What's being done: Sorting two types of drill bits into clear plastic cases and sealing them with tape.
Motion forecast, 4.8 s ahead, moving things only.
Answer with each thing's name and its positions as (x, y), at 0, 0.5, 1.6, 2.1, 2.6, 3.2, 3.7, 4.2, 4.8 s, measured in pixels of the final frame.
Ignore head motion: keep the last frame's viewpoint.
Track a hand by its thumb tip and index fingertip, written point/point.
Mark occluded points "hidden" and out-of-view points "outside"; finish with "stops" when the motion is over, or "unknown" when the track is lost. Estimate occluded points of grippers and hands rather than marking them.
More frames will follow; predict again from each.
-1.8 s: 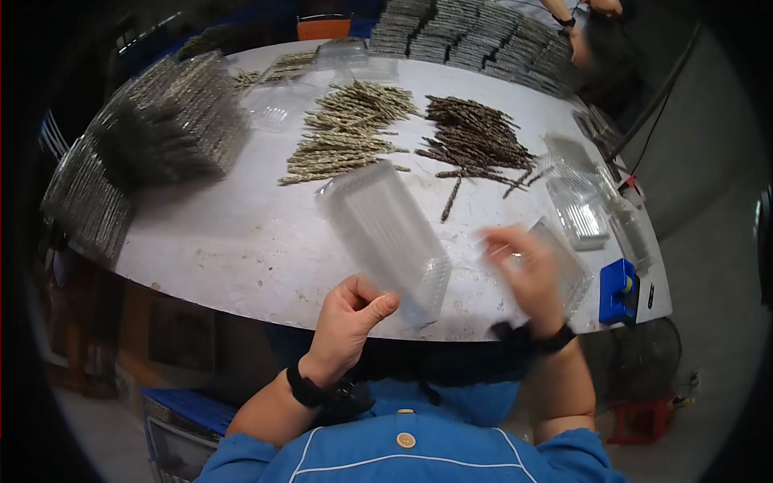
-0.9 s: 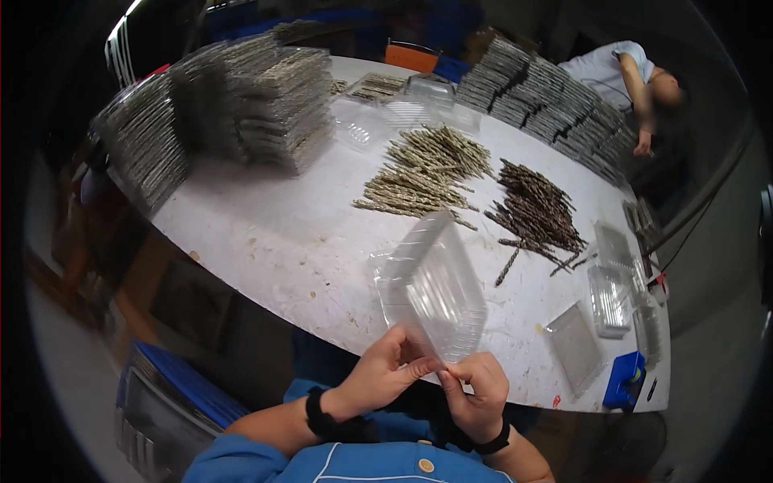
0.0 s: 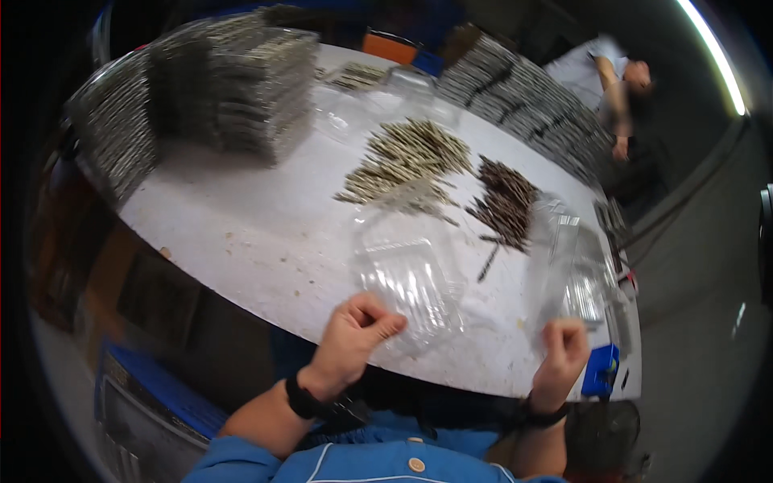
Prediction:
stack of clear plastic trays: (563, 260) (525, 275) (594, 260) (594, 251) hidden hidden hidden hidden hidden
clear ribbed plastic tray: (405, 248) (406, 274) (402, 273) (334, 244) (274, 220) (276, 229) (277, 225) (279, 226) (268, 218)
clear ribbed plastic tray: hidden hidden hidden (481, 302) (593, 250) hidden hidden hidden hidden
clear grooved plastic case: (341, 116) (341, 116) (341, 116) (341, 116) (341, 116) (341, 116) (349, 105) (393, 69) (385, 238)
left hand: (405, 318)/(386, 325) (415, 323)/(397, 292) (390, 310)/(379, 312) (335, 286)/(342, 286) (246, 238)/(251, 243) (266, 258)/(252, 273) (269, 262)/(251, 275) (270, 263)/(253, 274) (323, 299)/(336, 265)
right hand: (551, 322)/(550, 330) (521, 328)/(522, 331) (599, 285)/(602, 288) (459, 348)/(468, 339) (590, 274)/(596, 274) (414, 144)/(428, 146) (356, 125)/(367, 121) (446, 66)/(430, 72) (489, 268)/(458, 272)

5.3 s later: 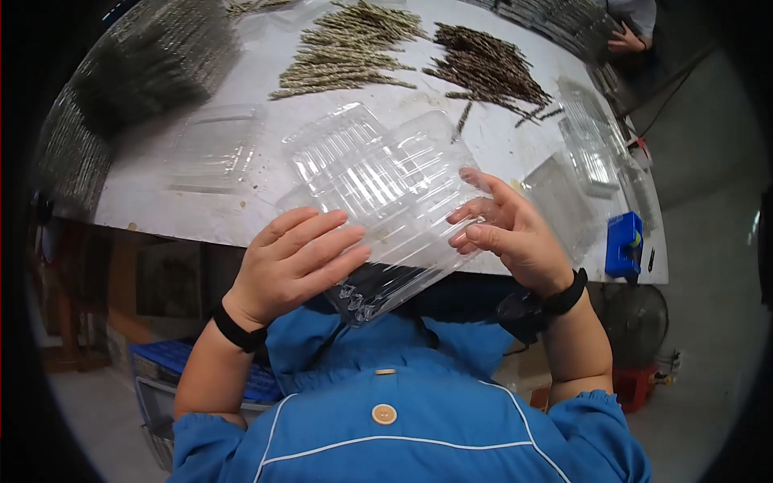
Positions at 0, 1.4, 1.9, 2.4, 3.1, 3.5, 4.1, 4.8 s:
clear ribbed plastic tray: (344, 163) (343, 163) (584, 94) (565, 100) (550, 128) (550, 127) (550, 123) (566, 136)
clear grooved plastic case: (386, 220) (452, 255) (407, 199) (398, 181) stops
left hand: (338, 260)/(359, 256) (424, 310)/(442, 301) (365, 290)/(372, 252) (360, 253)/(363, 223) (355, 251)/(357, 225) stops
right hand: (471, 230)/(460, 176) (406, 210)/(394, 200) (590, 145)/(594, 132) (554, 110)/(551, 99) (561, 129)/(566, 121) (555, 136)/(561, 127) (543, 135)/(548, 124) (466, 116)/(463, 115)

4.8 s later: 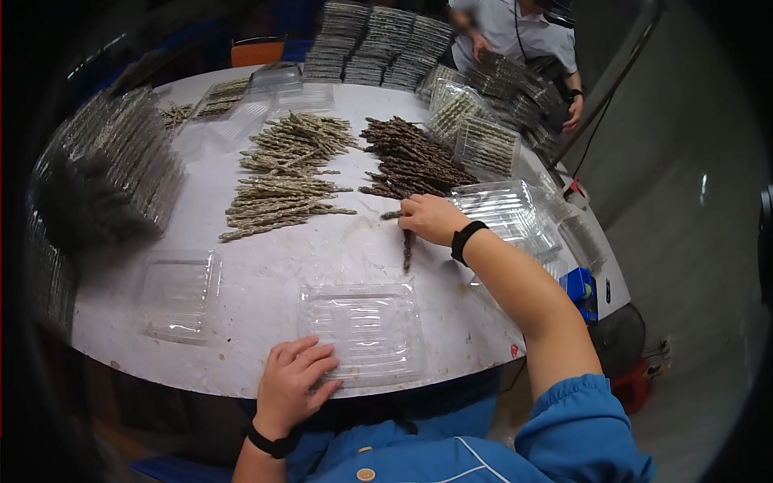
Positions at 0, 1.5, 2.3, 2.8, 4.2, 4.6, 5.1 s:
bunch of dark brown drill bits: (407, 220) (402, 212) (404, 221) (412, 263) (359, 296) (363, 292) (362, 298)
left hand: (335, 383)/(333, 364) (334, 378)/(332, 362) (333, 374)/(329, 357) (331, 368)/(316, 330) (326, 327)/(326, 306) stops
right hand: (410, 226)/(407, 225) (420, 202)/(430, 200) (429, 240)/(433, 242) (458, 288)/(454, 285) (396, 305)/(399, 290) (400, 300)/(404, 289) (400, 301)/(406, 296)

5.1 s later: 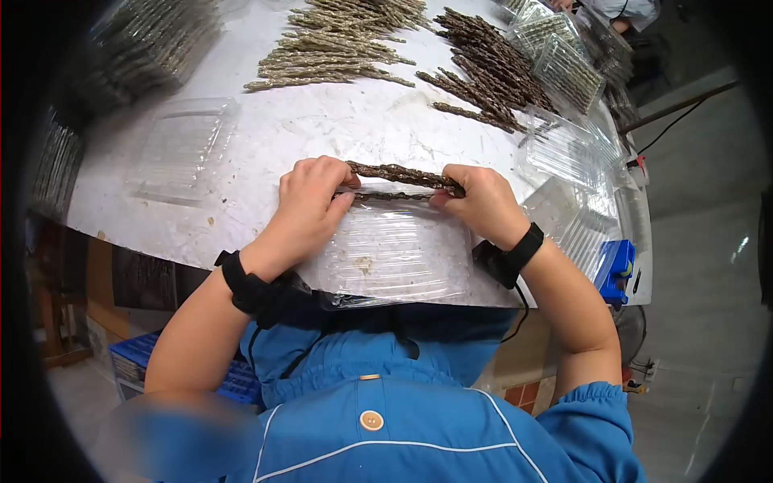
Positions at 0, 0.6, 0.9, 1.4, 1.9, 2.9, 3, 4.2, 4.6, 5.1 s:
bunch of dark brown drill bits: (396, 181) (388, 185) (396, 180) (395, 178) (390, 174) (394, 185) (397, 186) (377, 195) (390, 195) (398, 194)
left hand: (344, 198)/(352, 183) (343, 229)/(340, 177) (332, 224)/(340, 191) (329, 221)/(336, 192) (334, 217)/(336, 183) (336, 219)/(340, 203) (336, 219)/(341, 203) (353, 261)/(360, 210) stops
right hand: (439, 197)/(447, 194) (437, 194)/(451, 196) (429, 185)/(438, 175) (433, 188)/(440, 178) (437, 186)/(446, 177) (437, 189)/(438, 175) (440, 190)/(442, 177) (416, 209)/(410, 190) (446, 200)/(450, 199) (502, 122)/(498, 105)

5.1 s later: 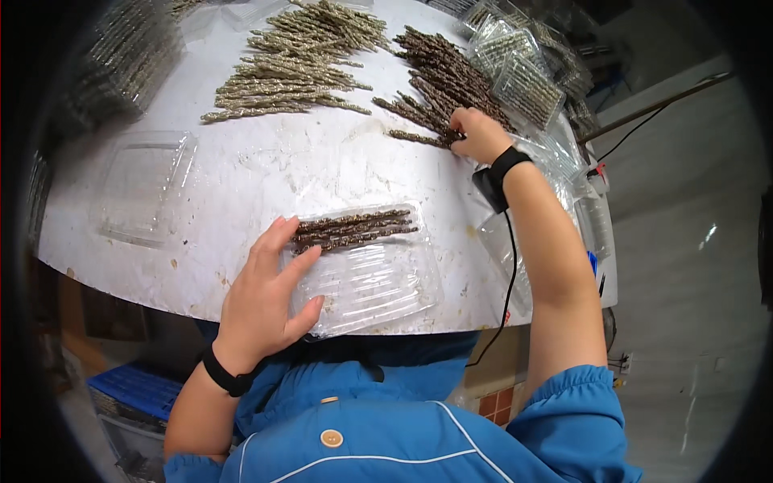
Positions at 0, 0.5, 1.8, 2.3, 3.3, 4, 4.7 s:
pair of dark brown drill bits: (417, 136) (429, 141) (403, 143) (407, 144) (413, 161) (364, 250) (360, 255)
right hand: (457, 144)/(454, 127) (460, 132)/(465, 130) (437, 155)/(436, 150) (444, 159)/(449, 156) (440, 195)/(447, 183) (415, 226)/(416, 225) (414, 242)/(418, 240)

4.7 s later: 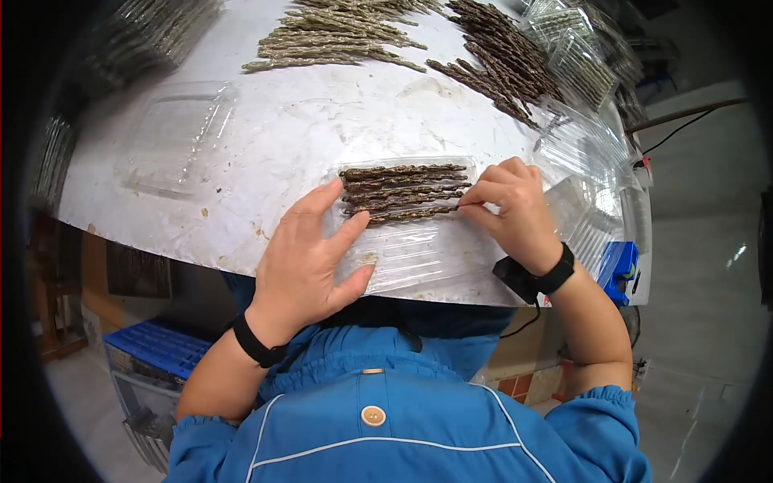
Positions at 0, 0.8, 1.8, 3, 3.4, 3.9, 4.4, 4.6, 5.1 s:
pair of dark brown drill bits: (411, 214) (407, 210) (410, 202) (393, 195) stops
bunch of gold drill bits: hidden hidden (338, 51) (358, 24) (411, 101) (440, 160) (415, 229) (418, 241) (413, 245)
left hand: (362, 268)/(360, 218) (363, 266)/(366, 208) (362, 260)/(362, 197) (331, 257)/(337, 195) (324, 246)/(317, 181) (347, 269)/(325, 181) (336, 278)/(338, 240) (336, 278)/(341, 242) (335, 277)/(338, 248)
right hand: (467, 207)/(472, 205) (464, 206)/(447, 185) (466, 197)/(460, 178) (400, 50)/(408, 55) (445, 116)/(451, 114) (493, 186)/(486, 187) (468, 234)/(464, 231) (469, 239)/(465, 235) (465, 248)/(464, 240)

